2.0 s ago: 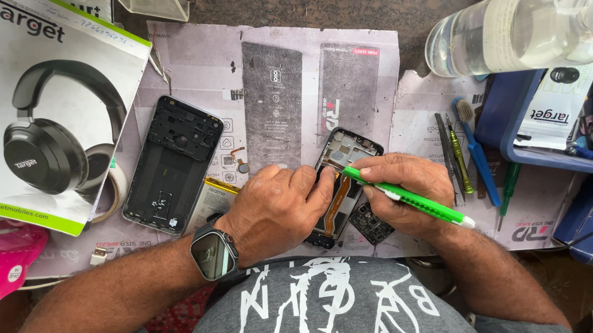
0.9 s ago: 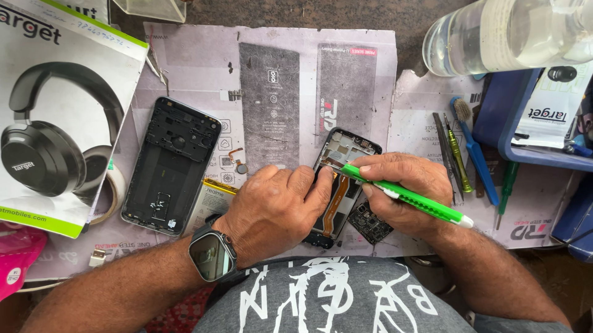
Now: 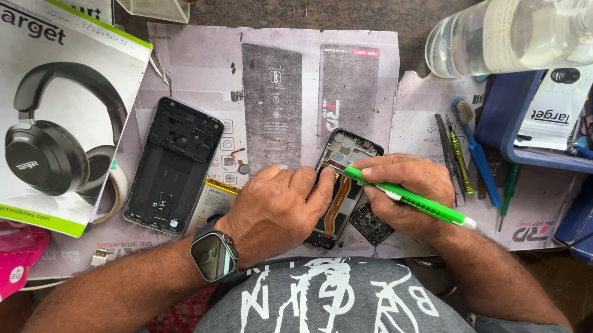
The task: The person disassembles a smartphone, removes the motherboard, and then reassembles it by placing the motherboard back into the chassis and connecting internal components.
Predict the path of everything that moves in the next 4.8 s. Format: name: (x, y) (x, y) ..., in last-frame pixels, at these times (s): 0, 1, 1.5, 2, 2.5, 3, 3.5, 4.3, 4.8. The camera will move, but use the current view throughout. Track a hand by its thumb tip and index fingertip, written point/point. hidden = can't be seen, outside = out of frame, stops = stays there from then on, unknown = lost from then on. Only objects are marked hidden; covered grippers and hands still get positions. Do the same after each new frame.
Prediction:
green utility knife: (408, 197) (471, 200) (467, 192) (461, 192) (457, 192) (462, 193) (465, 190) stops
right hand: (368, 183)/(369, 173) (413, 179)/(411, 160) (400, 160)/(404, 152) (392, 165)/(395, 156) (393, 165)/(395, 155) (396, 162)/(398, 154) stops

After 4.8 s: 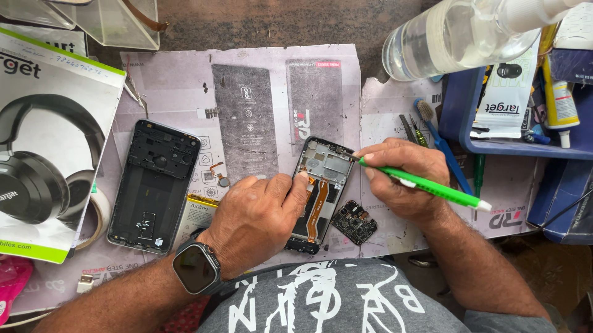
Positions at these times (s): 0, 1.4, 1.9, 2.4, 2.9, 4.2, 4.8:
green utility knife: (423, 184) (425, 179) (413, 224) (417, 215) stops
phone chassis with orange flex cables: (318, 195) (319, 195) (312, 199) (324, 212) (320, 204) (318, 188) (318, 191)
small black motherboard: (355, 222) (355, 222) (355, 222) (359, 221) (361, 216) (357, 152) (348, 159)
left hand: (290, 200)/(300, 174) (302, 199)/(302, 173) (299, 191)/(290, 178) (313, 214)/(296, 168) (327, 215)/(296, 163) (334, 214)/(298, 169) (318, 192)/(309, 181)
right hand: (369, 166)/(370, 158) (371, 158)/(372, 150) (389, 182)/(374, 182) (357, 246)/(373, 215) (356, 237)/(366, 210) (364, 158)/(363, 134) (362, 163)/(361, 140)

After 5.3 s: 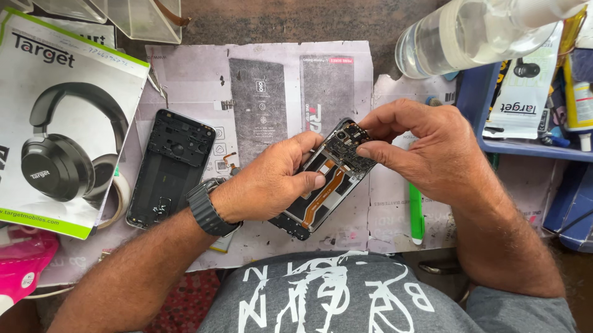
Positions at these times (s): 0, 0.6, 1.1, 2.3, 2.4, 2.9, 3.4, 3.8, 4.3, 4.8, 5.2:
green utility knife: (416, 203) (416, 203) (416, 203) (416, 203) (416, 203) (416, 203) (416, 203) (416, 203) (416, 203) (431, 202) (417, 179)
small black motherboard: (351, 148) (352, 148) (352, 149) (345, 147) (343, 148) (344, 153) (340, 148) (339, 143) (339, 135) (337, 131) (339, 138)
left hand: (322, 180)/(334, 158) (322, 179)/(335, 161) (321, 180)/(333, 157) (322, 169)/(337, 155) (327, 160)/(337, 158) (324, 157)/(335, 160) (323, 156)/(336, 146) (317, 148)/(333, 142) (319, 162)/(333, 132) (315, 157)/(330, 132) (319, 153)/(331, 140)
right hand: (363, 151)/(365, 127) (365, 151)/(365, 128) (363, 150)/(362, 129) (359, 152)/(352, 127) (357, 154)/(352, 127) (373, 143)/(367, 119) (377, 148)/(369, 124) (379, 162)/(366, 116) (429, 190)/(443, 164) (417, 199)/(419, 175) (414, 187)/(414, 146)

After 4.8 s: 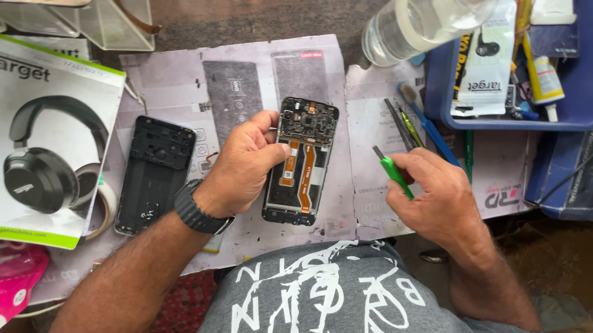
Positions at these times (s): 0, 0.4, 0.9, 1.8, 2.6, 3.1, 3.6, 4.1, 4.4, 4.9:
green utility knife: (398, 179) (382, 157) (373, 172) (428, 166) (414, 159) (428, 123) (420, 125) (438, 135) (452, 136) (428, 137)
phone chassis with orange flex cables: (300, 162) (299, 166) (299, 173) (297, 171) (299, 171) (300, 172) stops
small black motherboard: (309, 121) (310, 128) (314, 134) (311, 131) (316, 133) (317, 137) (316, 140) (314, 145) stops
left hand: (289, 148)/(302, 123) (292, 143)/(303, 130) (293, 146)/(306, 134) (288, 136)/(305, 135) (293, 142)/(308, 138) (293, 145)/(307, 139) (295, 149)/(306, 105) (295, 146)/(308, 130) stops
right hand: (391, 181)/(390, 157) (385, 168)/(381, 129) (381, 173)/(396, 132) (391, 139)/(404, 123) (372, 150)/(372, 135) (387, 135)/(383, 118) (384, 142)/(378, 124) (390, 150)/(388, 132) (399, 143)/(404, 126) (387, 146)/(391, 128)

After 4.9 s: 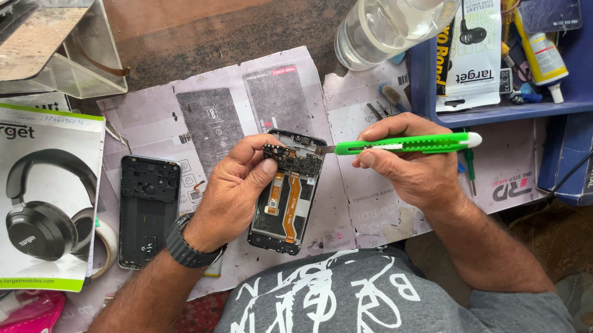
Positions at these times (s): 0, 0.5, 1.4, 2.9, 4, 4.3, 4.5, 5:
green utility knife: (406, 144) (398, 145) (410, 167) (344, 192) stops
phone chassis with orange flex cables: (287, 191) (286, 192) (285, 193) (279, 194) (276, 197) (277, 199) (277, 199) (281, 196)
left hand: (272, 165)/(283, 146) (272, 165)/(283, 146) (274, 165)/(269, 113) (264, 170)/(282, 144) (259, 162)/(281, 171) (264, 163)/(281, 176) (264, 160)/(280, 174) (264, 165)/(283, 168)
right hand: (368, 155)/(371, 136) (378, 156)/(376, 141) (374, 170)/(379, 151) (289, 161)/(280, 138) (283, 157)/(277, 148) (287, 157)/(278, 150) (291, 165)/(279, 148) (289, 156)/(288, 148)

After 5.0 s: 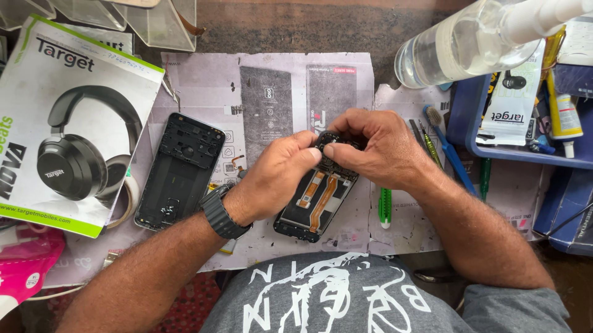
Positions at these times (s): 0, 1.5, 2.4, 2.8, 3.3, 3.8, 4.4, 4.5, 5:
phone chassis with orange flex cables: (321, 187) (323, 186) (321, 184) (325, 181) (319, 194) (308, 200) stops
small black motherboard: (338, 156) (336, 154) (332, 151) (337, 151) (323, 162) (314, 168) (309, 174) stops
left hand: (315, 153)/(330, 160) (325, 160)/(333, 154) (322, 155)/(330, 149) (313, 159)/(329, 146) (325, 160)/(329, 136) (312, 162)/(314, 155) (312, 165)/(317, 161) (313, 165)/(321, 155) (310, 158)/(322, 152)
right hand: (334, 151)/(331, 143) (370, 170)/(348, 138) (352, 171)/(345, 133) (356, 168)/(348, 133) (344, 175)/(346, 143) (381, 184)/(394, 160) (342, 173)/(339, 154) (348, 169)/(350, 152) (345, 190)/(348, 155)

